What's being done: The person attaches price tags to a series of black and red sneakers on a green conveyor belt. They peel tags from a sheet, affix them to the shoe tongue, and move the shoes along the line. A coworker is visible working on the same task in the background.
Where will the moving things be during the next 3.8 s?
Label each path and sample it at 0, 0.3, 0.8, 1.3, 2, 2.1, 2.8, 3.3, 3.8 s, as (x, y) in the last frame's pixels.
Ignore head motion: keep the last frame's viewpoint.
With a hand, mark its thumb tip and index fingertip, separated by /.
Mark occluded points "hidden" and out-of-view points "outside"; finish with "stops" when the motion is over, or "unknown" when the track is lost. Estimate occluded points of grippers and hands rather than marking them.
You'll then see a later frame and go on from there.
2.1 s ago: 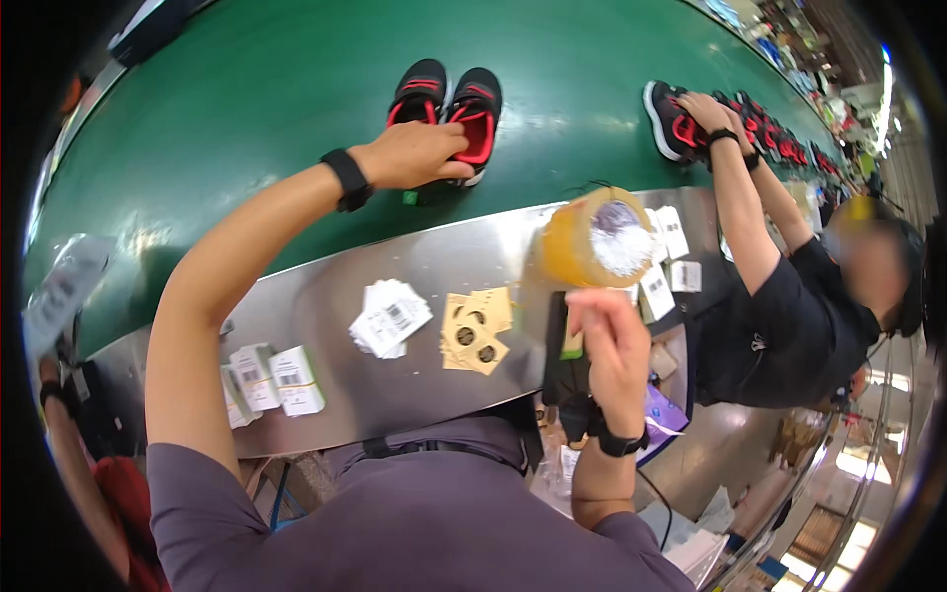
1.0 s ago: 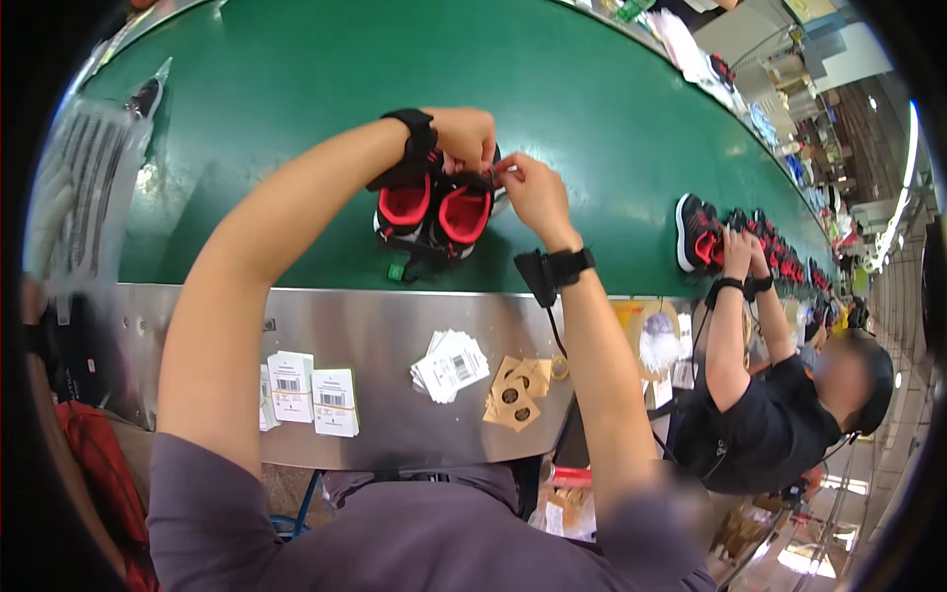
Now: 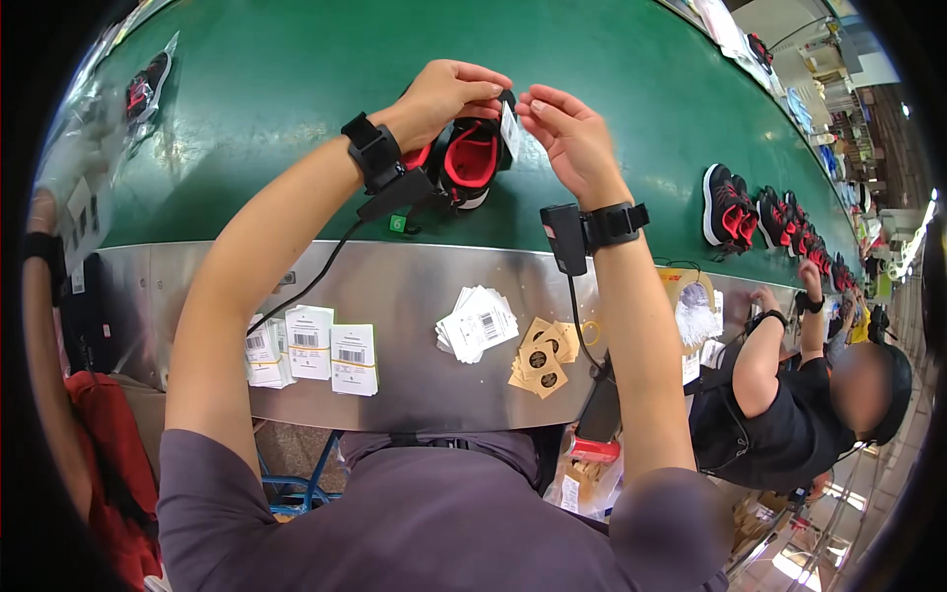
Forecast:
pair of black and red sneakers: (451, 151) (446, 142) (429, 140) (416, 137) (399, 142) (399, 142) hidden hidden hidden
white barcode price tag: (511, 130) (504, 138) (488, 137) (480, 142) (463, 135) (463, 135) hidden hidden hidden
white barcode price tag: hidden hidden hidden hidden (490, 313) (488, 312) (533, 390) (558, 383) (622, 370)
brown paper tag with black logo: hidden hidden hidden hidden (541, 352) (539, 351) (553, 386) (572, 403) (636, 375)
left hand: (500, 84)/(509, 86) (504, 102)/(500, 68) (489, 111)/(485, 67) (473, 115)/(474, 68) (491, 306)/(460, 287) (490, 302)/(459, 287) (530, 376)/(531, 364) (560, 367)/(564, 353) (616, 364)/(627, 359)
right hand: (540, 99)/(532, 92) (524, 101)/(530, 89) (501, 102)/(513, 90) (481, 105)/(490, 101) (544, 367)/(571, 359) (543, 356)/(568, 352) (565, 382)/(565, 363) (589, 384)/(589, 371) (700, 334)/(706, 328)

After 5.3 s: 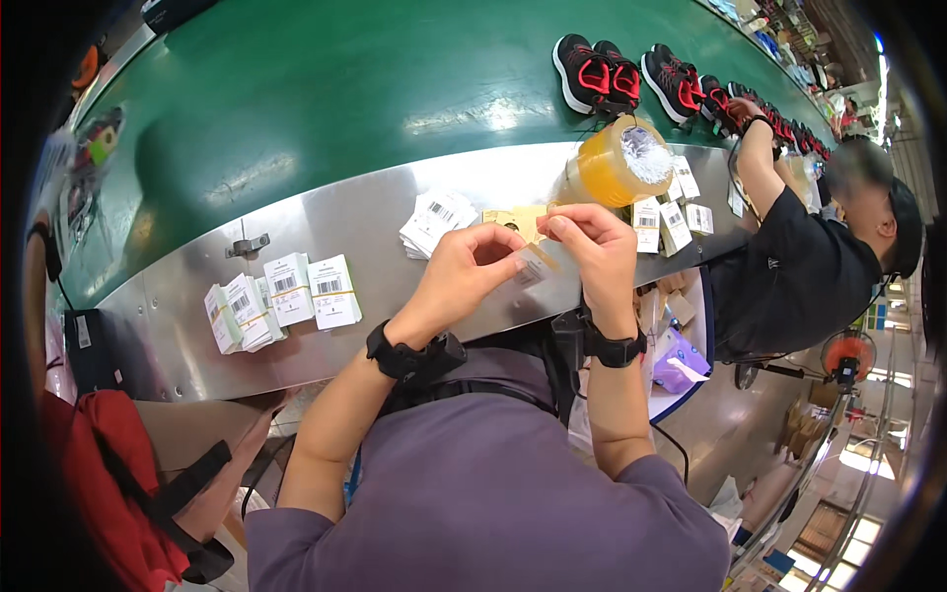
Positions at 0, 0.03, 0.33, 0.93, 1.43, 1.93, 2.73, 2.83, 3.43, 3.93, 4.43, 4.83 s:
pair of black and red sneakers: (596, 77) (596, 77) (596, 77) (596, 77) (596, 77) (596, 77) (557, 50) (550, 53) (360, 43) (353, 20) stops
pair of black and red sneakers: (673, 83) (673, 83) (673, 83) (673, 83) (673, 83) (673, 83) (673, 83) (673, 83) (544, 46) (503, 33) (500, 39) (494, 40)
white barcode price tag: (531, 263) (530, 262) (514, 257) (550, 253) (547, 256) (561, 244) (698, 107) (701, 116) (593, 98) (601, 72) (567, 88) (566, 81)
brown paper tag with black logo: (545, 256) (542, 255) (532, 246) (563, 248) hidden hidden hidden hidden hidden hidden hidden hidden
left hand: (522, 265)/(523, 252) (521, 264)/(522, 250) (511, 251)/(514, 241) (544, 247)/(549, 239) (545, 238)/(541, 233) (552, 253)/(560, 239) (591, 121)/(587, 100) (589, 122)/(579, 103) (357, 85)/(350, 72) (541, 25)/(539, 22) (527, 47)/(525, 52) (524, 39)/(527, 41)
right hand: (555, 220)/(552, 211) (555, 219)/(553, 209) (612, 205)/(606, 190) (650, 233)/(640, 219) (577, 250)/(576, 220) (574, 247)/(566, 220) (711, 87)/(700, 83) (706, 98)/(700, 100) (559, 71)/(586, 76) (593, 40)/(573, 27) (555, 49)/(553, 49) (544, 48)/(537, 48)

